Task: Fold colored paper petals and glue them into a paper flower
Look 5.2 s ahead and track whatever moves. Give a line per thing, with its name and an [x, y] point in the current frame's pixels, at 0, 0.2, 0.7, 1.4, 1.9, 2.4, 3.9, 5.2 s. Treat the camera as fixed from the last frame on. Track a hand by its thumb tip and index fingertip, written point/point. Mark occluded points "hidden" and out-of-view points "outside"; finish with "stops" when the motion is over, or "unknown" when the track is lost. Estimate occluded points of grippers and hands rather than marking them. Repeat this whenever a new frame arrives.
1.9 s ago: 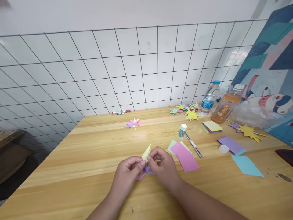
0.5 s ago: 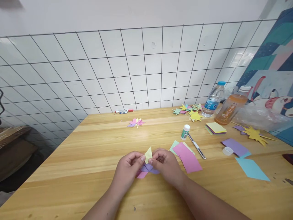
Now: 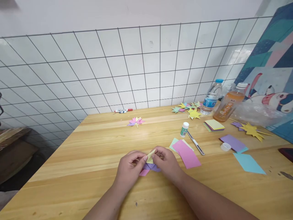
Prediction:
pale yellow folded paper petal: [150, 157] [150, 156] [147, 154] [143, 152] [145, 152] [143, 153] [145, 152] [145, 151]
left hand: [147, 156]/[148, 160] [146, 155]/[146, 158] [146, 153]/[145, 156] [145, 151]/[142, 149] [147, 153]/[144, 148] [144, 153]/[143, 153] [151, 159]/[149, 153] [151, 159]/[150, 154]
right hand: [152, 156]/[153, 159] [153, 157]/[152, 161] [154, 155]/[149, 151] [151, 156]/[146, 155] [155, 155]/[149, 149] [150, 157]/[146, 156] [151, 155]/[148, 156] [149, 157]/[148, 154]

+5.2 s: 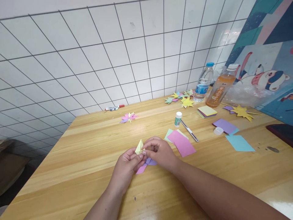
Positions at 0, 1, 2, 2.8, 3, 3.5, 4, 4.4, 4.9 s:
pale yellow folded paper petal: [140, 147] [139, 147] [140, 147] [143, 154] [147, 156] [143, 151] [143, 150] [143, 151] [141, 152]
left hand: [145, 154]/[145, 149] [144, 151]/[141, 150] [138, 150]/[134, 145] [148, 153]/[146, 159] [148, 155]/[146, 157] [146, 153]/[145, 153] [144, 152]/[142, 151] [142, 150]/[142, 149] [139, 149]/[141, 148]
right hand: [144, 152]/[143, 149] [144, 150]/[144, 149] [143, 151]/[145, 150] [144, 152]/[143, 151] [145, 148]/[147, 150] [144, 150]/[143, 147] [148, 149]/[141, 143] [148, 148]/[142, 144] [149, 149]/[141, 141]

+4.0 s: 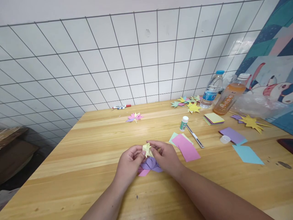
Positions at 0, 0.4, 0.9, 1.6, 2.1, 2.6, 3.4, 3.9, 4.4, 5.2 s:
pale yellow folded paper petal: [147, 150] [148, 150] [146, 152] [144, 154] [146, 156] [146, 152] [144, 153] [146, 154] [146, 153] [147, 159]
purple and pink paper flower: [150, 166] [150, 166] [150, 166] [150, 166] [150, 166] [150, 166] [150, 166] [150, 166] [150, 166] [155, 170]
left hand: [149, 151]/[147, 151] [148, 149]/[147, 149] [144, 148]/[146, 147] [145, 150]/[147, 151] [149, 152]/[147, 150] [149, 152]/[148, 148] [151, 154]/[149, 148] [152, 154]/[148, 143] [149, 154]/[145, 140] [147, 152]/[147, 149]
right hand: [153, 149]/[146, 142] [152, 148]/[147, 144] [154, 149]/[147, 141] [155, 152]/[144, 150] [151, 153]/[148, 155] [153, 153]/[150, 142] [153, 152]/[149, 154] [151, 147]/[150, 155] [150, 151]/[149, 153] [151, 151]/[148, 151]

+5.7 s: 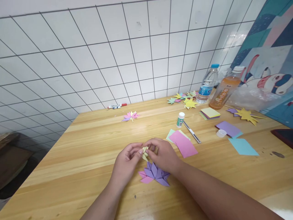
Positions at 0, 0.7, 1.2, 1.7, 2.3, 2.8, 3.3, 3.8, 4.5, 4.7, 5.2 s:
left hand: [145, 150]/[144, 146] [143, 149]/[142, 148] [143, 148]/[142, 150] [144, 150]/[143, 150] [146, 152]/[145, 152] [145, 151]/[143, 145] [147, 153]/[144, 143] [147, 153]/[147, 150] [147, 153]/[142, 141] [146, 154]/[143, 141] [148, 154]/[143, 158]

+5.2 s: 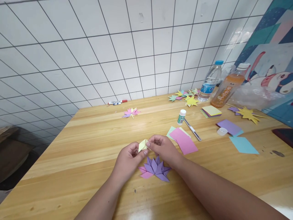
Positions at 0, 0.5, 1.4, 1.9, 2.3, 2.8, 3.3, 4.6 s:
left hand: [148, 150]/[143, 154] [147, 149]/[146, 147] [147, 150]/[146, 145] [144, 148]/[140, 136] [146, 149]/[141, 136] [141, 144]/[136, 133] [142, 145]/[139, 137] [144, 146]/[144, 147]

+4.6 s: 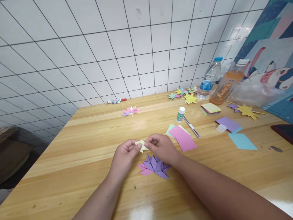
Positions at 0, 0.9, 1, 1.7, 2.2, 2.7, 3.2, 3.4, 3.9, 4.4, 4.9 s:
pale yellow folded paper petal: [142, 145] [141, 137] [142, 138] [145, 140] [144, 137] [144, 140] [145, 140] [145, 140] [146, 142] [146, 141] [149, 144]
left hand: [144, 144]/[143, 145] [140, 141]/[140, 142] [141, 142]/[141, 143] [142, 140]/[143, 138] [142, 142]/[140, 141] [143, 142]/[141, 144] [145, 142]/[141, 142] [145, 142]/[142, 142] [146, 142]/[143, 143] [147, 142]/[146, 144] [150, 146]/[149, 146]
right hand: [146, 144]/[146, 146] [147, 137]/[146, 133] [143, 145]/[144, 140] [145, 143]/[147, 139] [145, 141]/[148, 141] [143, 145]/[147, 143] [144, 143]/[148, 144] [144, 142]/[148, 142] [146, 139]/[148, 140] [146, 139]/[147, 139] [147, 140]/[148, 141]

